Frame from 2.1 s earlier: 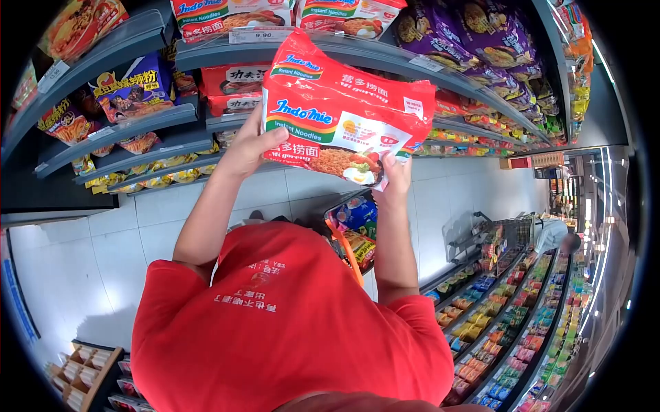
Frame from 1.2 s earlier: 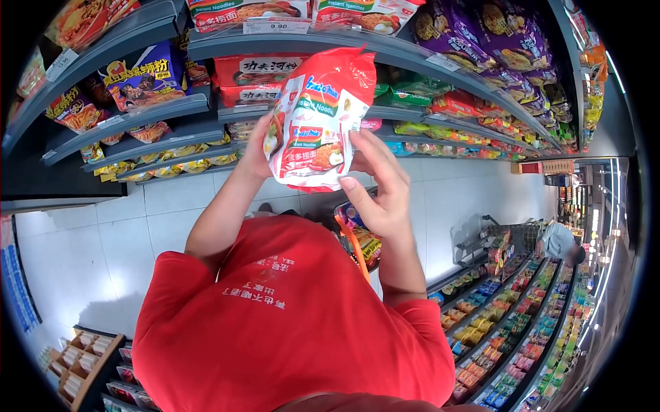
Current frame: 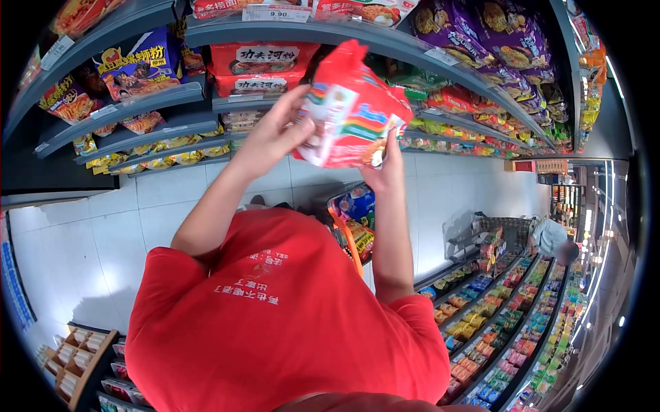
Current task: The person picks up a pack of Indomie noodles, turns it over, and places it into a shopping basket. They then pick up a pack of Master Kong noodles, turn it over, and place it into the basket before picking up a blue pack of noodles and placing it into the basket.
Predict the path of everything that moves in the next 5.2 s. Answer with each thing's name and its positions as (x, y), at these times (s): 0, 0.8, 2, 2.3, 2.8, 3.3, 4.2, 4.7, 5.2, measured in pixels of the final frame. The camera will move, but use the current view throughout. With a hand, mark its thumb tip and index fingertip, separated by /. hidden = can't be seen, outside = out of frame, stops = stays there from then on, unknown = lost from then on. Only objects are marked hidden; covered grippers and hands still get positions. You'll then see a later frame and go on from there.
red Indomie noodle multipack: (349, 111) (387, 140) (347, 125) (345, 124) (348, 126) (357, 141) (359, 181) (371, 219) (382, 233)
left hand: (313, 125)/(307, 92) (357, 172)/(363, 127) (302, 118)/(311, 116) (291, 110)/(318, 116) (304, 144)/(302, 107) (333, 176)/(337, 120) (330, 167)/(334, 164) (362, 188)/(360, 198) (308, 194)/(303, 194)
right hand: (396, 130)/(370, 120) (375, 136)/(353, 124) (420, 157)/(394, 137) (428, 159)/(403, 130) (413, 158)/(385, 137) (405, 138)/(387, 120) (403, 163)/(388, 155) (401, 229)/(388, 225) (387, 252)/(379, 249)

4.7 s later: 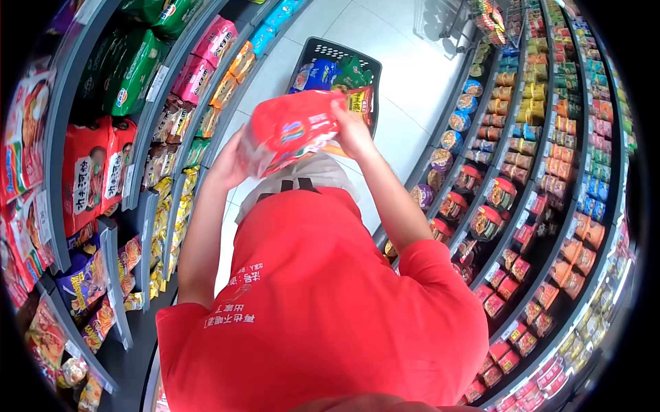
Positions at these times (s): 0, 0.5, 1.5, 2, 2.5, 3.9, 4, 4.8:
red Indomie noodle multipack: (292, 131) (358, 91) (344, 114) stops
black shopping basket with orange handle: (336, 88) (336, 88) (341, 90) (325, 125) (322, 144) (330, 126) stops
left hand: (241, 127)/(260, 127) (247, 152)/(246, 154) (260, 174)/(255, 170) (270, 300)/(274, 300) (253, 280)/(258, 281) (214, 245)/(218, 245) (214, 244)/(218, 245) (210, 252)/(218, 254)
right hand: (335, 102)/(319, 111) (380, 103)/(371, 106) (313, 149)/(321, 149) (307, 148)/(320, 141) (295, 161)/(310, 153) (287, 148)/(301, 143) (288, 153)/(303, 147) (285, 149)/(299, 139)

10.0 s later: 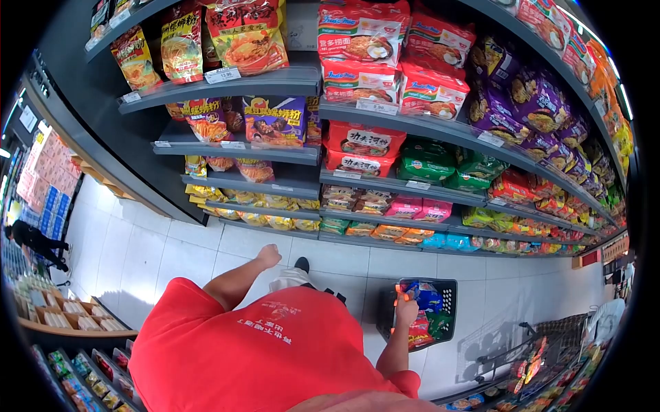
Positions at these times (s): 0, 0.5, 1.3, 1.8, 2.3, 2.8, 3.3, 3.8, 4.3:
black shopping basket with orange handle: (424, 313) (423, 312) (424, 311) (416, 309) (387, 308) (344, 299) (326, 297) (304, 302) (305, 311)
left hand: (278, 256)/(276, 255) (277, 256)/(276, 255) (272, 261)/(272, 259) (265, 260)/(265, 259) (256, 245)/(258, 245) (218, 266)/(218, 267) (221, 252)/(221, 253) (210, 266)/(208, 267) (223, 278)/(222, 275)
right hand: (402, 295)/(408, 305) (401, 295)/(408, 304) (401, 296)/(406, 304) (391, 297)/(398, 306) (367, 301)/(372, 306) (326, 300)/(336, 307) (309, 296)/(319, 302) (274, 320)/(282, 322) (272, 333)/(280, 336)

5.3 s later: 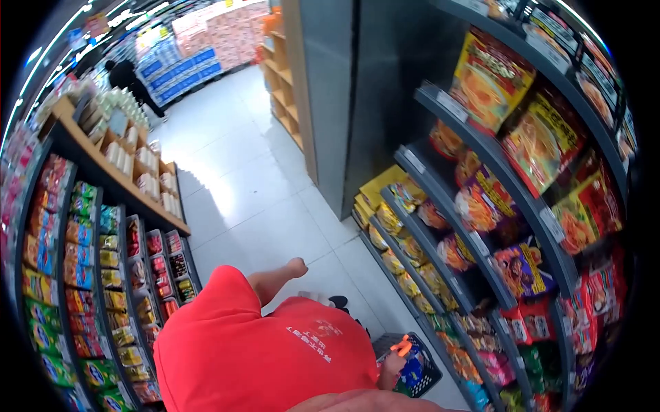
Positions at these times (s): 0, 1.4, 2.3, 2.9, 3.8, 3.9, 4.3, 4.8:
black shopping basket with orange handle: hidden hidden (414, 375) (422, 390) outside outside outside outside
left hand: (304, 269)/(302, 268) (313, 271)/(309, 271) (388, 293)/(386, 292) (411, 362)/(418, 362) (432, 395)/(442, 398) (437, 400)/(446, 400) outside/(457, 409) outside
right hand: (397, 348)/(395, 354) (395, 345)/(394, 352) (377, 364)/(380, 369) (384, 367)/(385, 371) (425, 404)/(422, 403) (428, 407)/(426, 407) outside outside

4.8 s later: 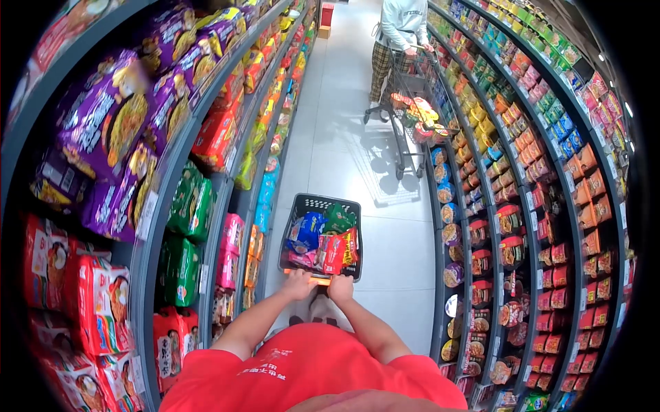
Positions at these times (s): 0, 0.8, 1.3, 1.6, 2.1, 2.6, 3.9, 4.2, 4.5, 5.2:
black shopping basket with orange handle: (323, 238) (328, 181) (322, 169) (320, 163) (325, 138) (329, 115) (313, 88) (318, 80) (320, 77) (321, 83)
left hand: (316, 284)/(310, 275) (326, 221)/(317, 215) (322, 205)/(318, 202) (322, 201)/(319, 197) (326, 169)/(320, 166) (330, 140)/(320, 139) (322, 96)/(317, 99) (322, 92)/(316, 94) (318, 89)/(308, 89) (293, 122)/(294, 130)
right hand: (334, 283)/(334, 282) (341, 220)/(341, 222) (341, 208)/(341, 209) (342, 203)/(341, 204) (342, 170)/(343, 172) (343, 143)/(343, 144) (333, 108)/(337, 110) (326, 97)/(329, 98) (317, 96)/(319, 97) (318, 104)/(320, 102)

